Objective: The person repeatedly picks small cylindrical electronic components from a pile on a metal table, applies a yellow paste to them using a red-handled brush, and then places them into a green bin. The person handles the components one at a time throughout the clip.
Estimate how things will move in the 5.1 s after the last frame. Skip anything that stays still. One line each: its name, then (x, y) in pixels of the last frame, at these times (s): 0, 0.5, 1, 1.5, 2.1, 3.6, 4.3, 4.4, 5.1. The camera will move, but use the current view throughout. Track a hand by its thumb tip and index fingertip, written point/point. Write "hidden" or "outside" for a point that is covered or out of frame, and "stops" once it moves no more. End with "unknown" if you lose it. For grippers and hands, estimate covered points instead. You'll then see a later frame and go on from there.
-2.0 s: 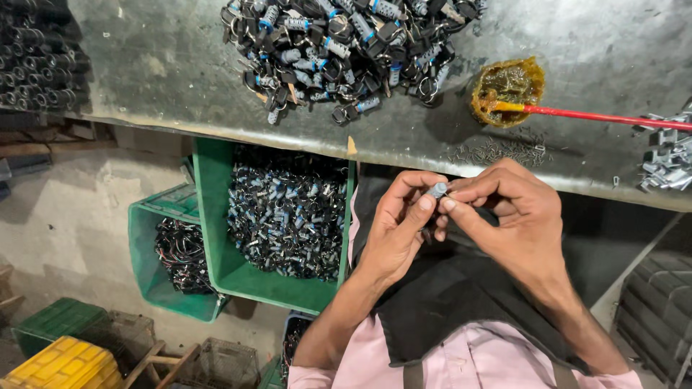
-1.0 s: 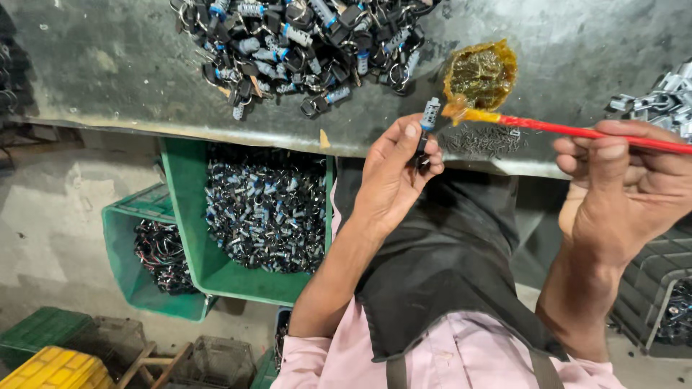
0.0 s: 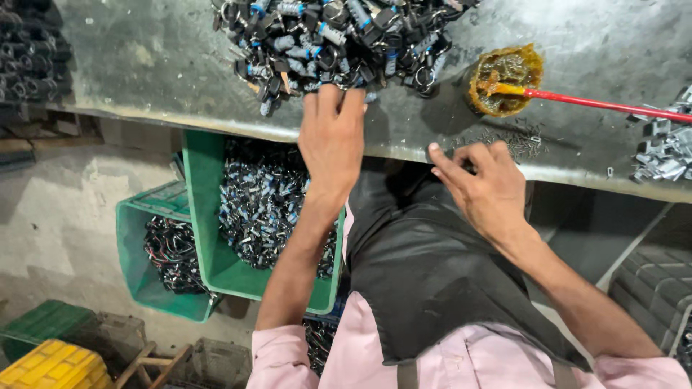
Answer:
grey lock cylinder with keys: (367, 97) (401, 165) (426, 182) (429, 188) (445, 172) hidden hidden hidden hidden
grey lock cylinder with keys: hidden hidden hidden hidden hidden hidden (375, 147) (380, 159) (400, 175)
left hand: (366, 104)/(361, 89) (395, 174)/(412, 164) (417, 191)/(428, 178) (421, 194)/(434, 179) (431, 180)/(442, 170) (404, 65)/(409, 54) (385, 156)/(393, 137) (388, 163)/(398, 147) (403, 180)/(407, 162)
right hand: (442, 174)/(430, 151) (444, 173)/(447, 163) (438, 190)/(445, 181) (445, 197)/(452, 187) (565, 132)/(575, 103) (424, 174)/(423, 164) (450, 183)/(456, 175) (440, 186)/(447, 178) (423, 192)/(426, 187)

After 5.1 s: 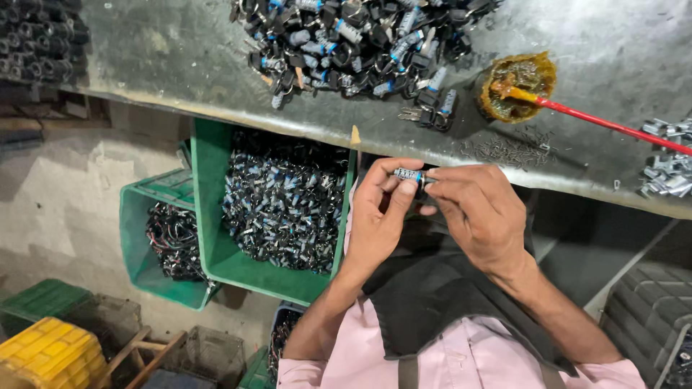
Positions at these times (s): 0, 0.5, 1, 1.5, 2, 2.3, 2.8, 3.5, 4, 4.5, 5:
red-handled brush: (600, 121) (600, 121) (600, 121) (600, 121) (600, 121) (600, 121) (600, 121) (600, 121) (600, 121) (633, 136) (633, 116)
grey lock cylinder with keys: (410, 175) (415, 194) (391, 176) (419, 143) (378, 149) (394, 139) (378, 152) (462, 179) (460, 192) (459, 135) (469, 129)
left hand: (413, 180)/(418, 162) (425, 202)/(436, 179) (398, 184)/(416, 170) (422, 146)/(427, 126) (380, 141)/(377, 122) (402, 134)/(388, 104) (383, 162)/(379, 146) (454, 188)/(465, 174) (451, 198)/(466, 187) (441, 142)/(451, 136) (444, 137)/(462, 133)
right hand: (432, 193)/(436, 188) (435, 205)/(441, 199) (426, 204)/(432, 196) (446, 195)/(441, 196) (455, 196)/(447, 193) (457, 199)/(451, 196) unknown

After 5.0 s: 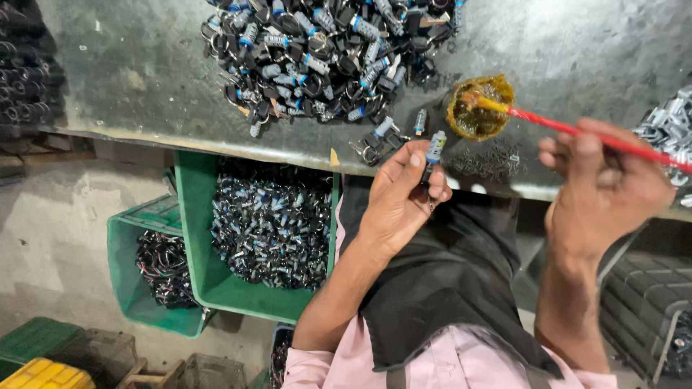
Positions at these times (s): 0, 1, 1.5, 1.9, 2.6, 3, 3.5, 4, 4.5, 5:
red-handled brush: (578, 132) (551, 136) (551, 136) (551, 136) (579, 146) (570, 141) (565, 136) stops
grey lock cylinder with keys: (383, 129) (349, 162) (421, 198) (430, 205) (438, 143) (437, 154) hidden hidden hidden hidden
grey lock cylinder with keys: (421, 122) (421, 122) (421, 122) (421, 122) (421, 122) (421, 122) (421, 122) (367, 177) (408, 204) (417, 211)
left hand: (413, 159)/(429, 153) (360, 168)/(371, 163) (415, 206)/(426, 193) (417, 209)/(432, 199) (422, 158)/(430, 146) (418, 170)/(428, 156) (344, 194)/(334, 187) (379, 181)/(390, 172) (404, 208)/(418, 196) (413, 221)/(423, 201)
right hand: (581, 139)/(572, 130) (430, 192)/(432, 182) (435, 208)/(443, 202) (437, 215)/(450, 202) (603, 163)/(602, 155) (584, 145)/(574, 142) (427, 198)/(426, 175) (428, 198)/(429, 190) (427, 213)/(433, 205) (430, 220)/(438, 211)

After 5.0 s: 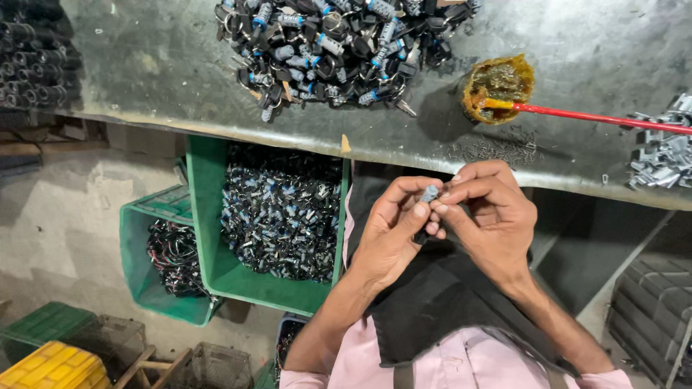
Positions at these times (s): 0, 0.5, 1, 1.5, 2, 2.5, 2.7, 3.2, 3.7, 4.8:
red-handled brush: (589, 117) (589, 117) (617, 121) (599, 116) (562, 105) (562, 105) (562, 105) (562, 105) (562, 105) (570, 134)
grey lock cylinder with keys: (428, 196) (434, 204) (454, 133) (454, 139) hidden hidden hidden hidden hidden hidden
grey lock cylinder with keys: (369, 97) (369, 97) (369, 97) (369, 97) (369, 97) (339, 141) (411, 183) (422, 199) (434, 209) (455, 135)
left hand: (424, 206)/(435, 185) (427, 209)/(443, 191) (438, 146)/(445, 136) (432, 154)/(448, 142) (331, 169)/(325, 155) (353, 140)/(350, 134) (401, 184)/(419, 171) (416, 201)/(430, 201) (427, 218)/(438, 201) (436, 144)/(453, 139)
right hand: (441, 205)/(450, 196) (450, 216)/(468, 186) (619, 135)/(620, 124) (597, 122)/(588, 120) (448, 184)/(448, 160) (444, 182)/(443, 172) (448, 199)/(458, 193) (442, 215)/(450, 206) (445, 221)/(455, 213) (623, 185)/(617, 169)

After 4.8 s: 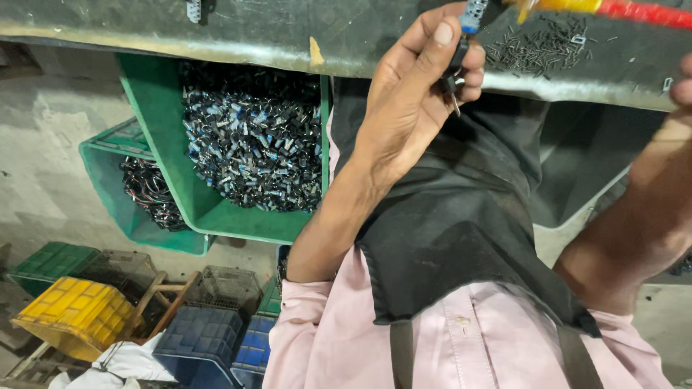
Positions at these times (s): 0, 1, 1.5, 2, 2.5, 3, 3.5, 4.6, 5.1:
red-handled brush: (627, 10) outside outside outside outside outside outside outside outside
grey lock cylinder with keys: hidden hidden hidden (335, 5) (345, 13) (387, 108) (427, 115) (464, 15) hidden
left hand: (442, 36)/(467, 27) outside (338, 6)/outside (293, 33)/(287, 13) (344, 39)/(325, 1) (384, 116)/(384, 92) (416, 133)/(426, 109) (421, 30)/(454, 21) (293, 55)/(274, 29)
right hand: (680, 82)/(677, 60) (451, 93)/(455, 60) (490, 93)/(499, 103) (477, 108)/(486, 105) (450, 132)/(454, 125) (444, 127)/(451, 115) (442, 127)/(455, 114) outside (457, 98)/(461, 63)

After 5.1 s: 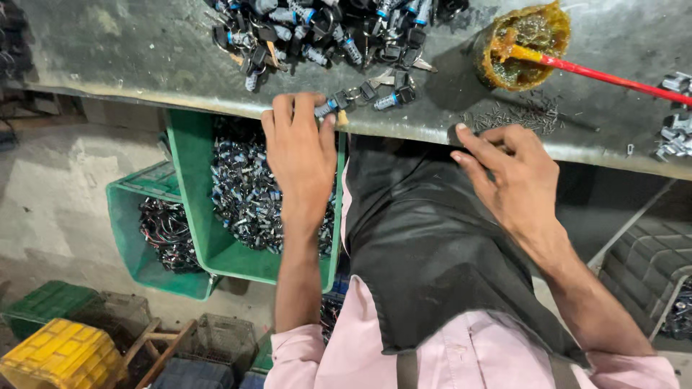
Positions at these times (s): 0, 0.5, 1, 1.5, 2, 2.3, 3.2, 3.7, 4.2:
red-handled brush: (605, 77) (605, 77) (605, 77) (605, 77) (605, 77) (605, 77) (620, 70) (618, 77) (618, 77)
grey lock cylinder with keys: (327, 107) (364, 147) (400, 160) (418, 166) (433, 174) (442, 187) (429, 132) hidden hidden
grey lock cylinder with keys: (387, 102) (387, 102) (387, 102) (387, 102) (387, 102) (387, 102) (387, 102) (390, 101) (383, 144)
left hand: (323, 121)/(311, 102) (361, 153)/(377, 146) (394, 164)/(419, 148) (414, 171)/(431, 158) (423, 183)/(435, 167) (428, 186)/(445, 171) (412, 136)/(435, 107) (382, 114)/(373, 94) (368, 137)/(394, 136)
right hand: (457, 160)/(459, 133) (473, 160)/(453, 142) (462, 162)/(460, 147) (442, 176)/(458, 170) (448, 182)/(456, 177) (467, 183)/(486, 153) (633, 92)/(615, 86) (457, 154)/(458, 125) (450, 155)/(452, 127)

